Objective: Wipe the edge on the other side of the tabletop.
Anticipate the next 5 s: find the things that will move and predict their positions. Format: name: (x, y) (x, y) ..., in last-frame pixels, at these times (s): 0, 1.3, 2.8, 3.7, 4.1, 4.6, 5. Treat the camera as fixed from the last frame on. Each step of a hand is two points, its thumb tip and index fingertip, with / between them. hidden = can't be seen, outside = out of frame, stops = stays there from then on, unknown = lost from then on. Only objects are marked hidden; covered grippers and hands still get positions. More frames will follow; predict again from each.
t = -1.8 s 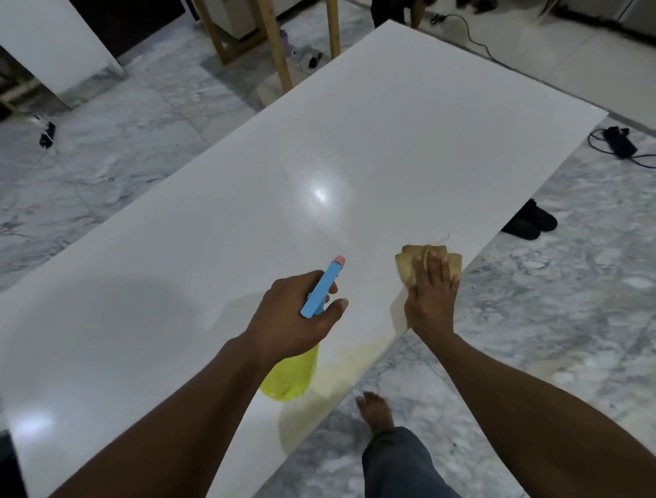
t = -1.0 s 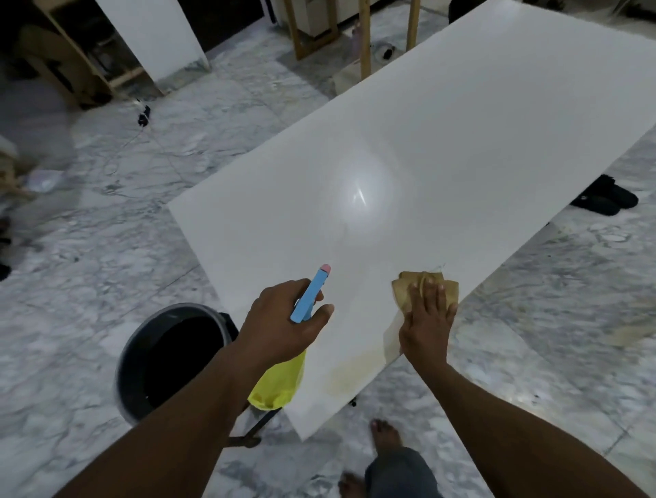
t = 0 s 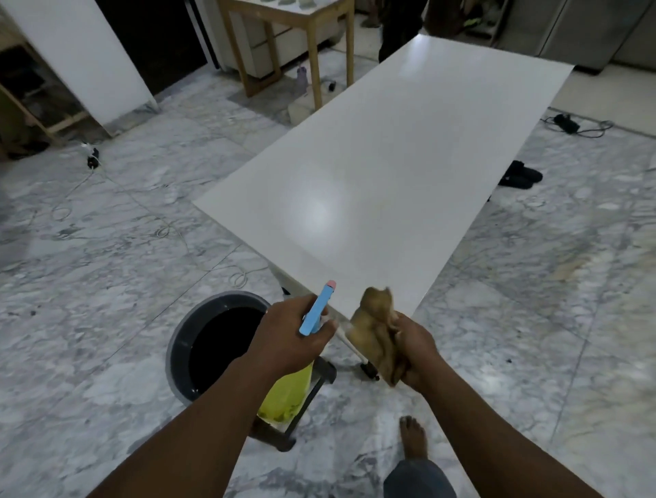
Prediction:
yellow spray bottle with blue trigger: (293, 375) (355, 240) (500, 220) (591, 72) (579, 51) (568, 53) (565, 62)
tan cleaning cloth: (375, 331) (433, 193) (585, 172) (649, 62) (596, 68) (568, 64) (562, 76)
left hand: (336, 318)/(325, 319) (379, 208)/(369, 212) (551, 196)/(531, 197) (629, 53)/(618, 49) (604, 35)/(593, 39) (582, 43)/(570, 49) (583, 49)/(568, 56)
right hand: (390, 316)/(372, 314) (427, 203)/(430, 189) (599, 148)/(569, 147) (653, 40)/(646, 57) (605, 56)/(594, 63) (571, 64)/(576, 62) (557, 82)/(563, 76)

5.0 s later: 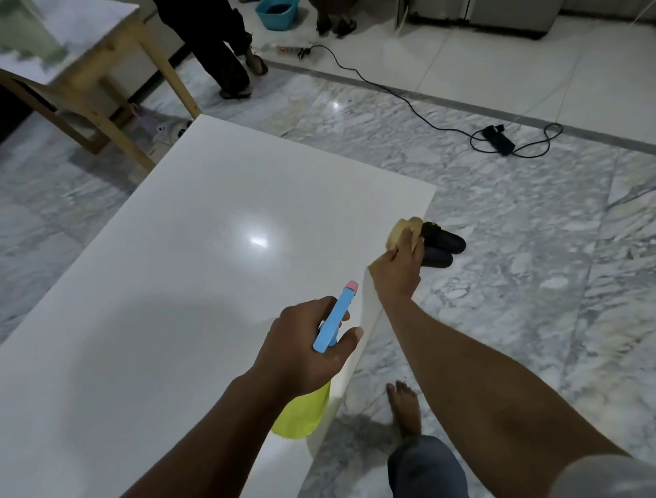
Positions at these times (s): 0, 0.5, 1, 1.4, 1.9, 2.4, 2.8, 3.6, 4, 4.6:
yellow spray bottle with blue trigger: (311, 393) outside outside outside hidden hidden hidden hidden outside outside
tan cleaning cloth: (404, 234) (313, 430) outside outside outside outside hidden outside outside outside
left hand: (361, 328)/(345, 321) outside outside outside unknown
right hand: (394, 250)/(407, 229) (298, 453)/(318, 422) outside outside outside outside unknown

